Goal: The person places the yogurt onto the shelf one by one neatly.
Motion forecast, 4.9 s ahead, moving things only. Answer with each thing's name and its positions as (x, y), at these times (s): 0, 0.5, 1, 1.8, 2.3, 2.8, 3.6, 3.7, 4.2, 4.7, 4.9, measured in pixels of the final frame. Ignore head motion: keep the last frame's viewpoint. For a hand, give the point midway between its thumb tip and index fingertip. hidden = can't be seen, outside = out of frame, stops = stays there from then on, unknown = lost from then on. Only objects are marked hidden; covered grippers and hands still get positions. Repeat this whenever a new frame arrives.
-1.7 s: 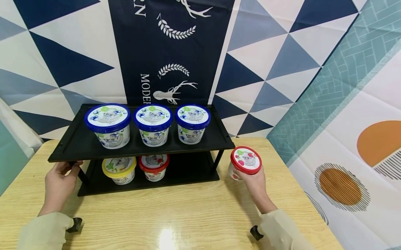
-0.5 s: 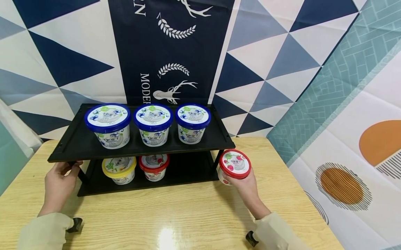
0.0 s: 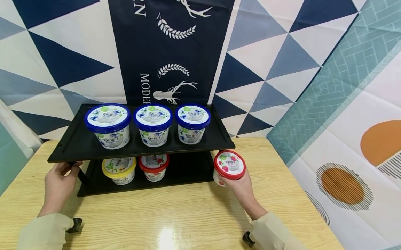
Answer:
yogurt cup with red lid: (229, 168) (223, 169) (216, 168) (209, 166) (206, 164) (203, 163) (199, 162) (199, 162) (195, 162) (192, 163) (191, 163)
right hand: (234, 167) (228, 167) (222, 166) (215, 163) (212, 161) (208, 158) (204, 158) (204, 158) (201, 157) (198, 159) (197, 159)

